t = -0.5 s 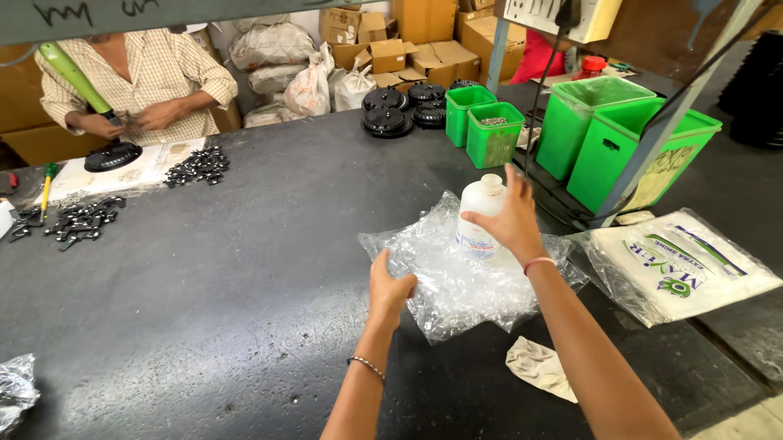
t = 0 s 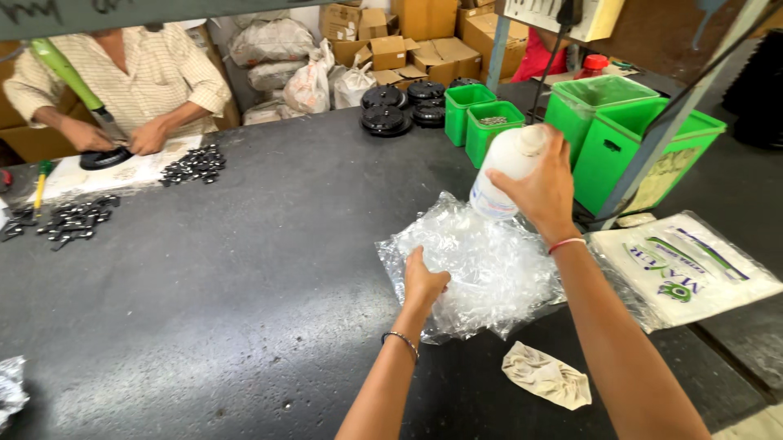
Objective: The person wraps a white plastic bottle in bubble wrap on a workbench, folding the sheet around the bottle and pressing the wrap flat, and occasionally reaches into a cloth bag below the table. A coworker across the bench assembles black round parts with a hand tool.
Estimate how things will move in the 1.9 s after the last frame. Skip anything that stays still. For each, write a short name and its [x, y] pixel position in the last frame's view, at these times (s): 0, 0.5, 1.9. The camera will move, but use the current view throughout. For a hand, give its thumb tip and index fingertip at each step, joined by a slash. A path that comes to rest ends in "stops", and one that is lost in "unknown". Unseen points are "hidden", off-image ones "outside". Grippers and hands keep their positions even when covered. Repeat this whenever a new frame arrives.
white plastic bottle: [509, 171] [486, 202] [496, 199]
clear bubble wrap sheets: [475, 266] [472, 269] [480, 244]
left hand: [447, 272]/[420, 241] [463, 272]/[430, 241] [439, 274]/[403, 250]
right hand: [493, 173]/[543, 126] [470, 206]/[507, 163] [484, 285]/[463, 262]

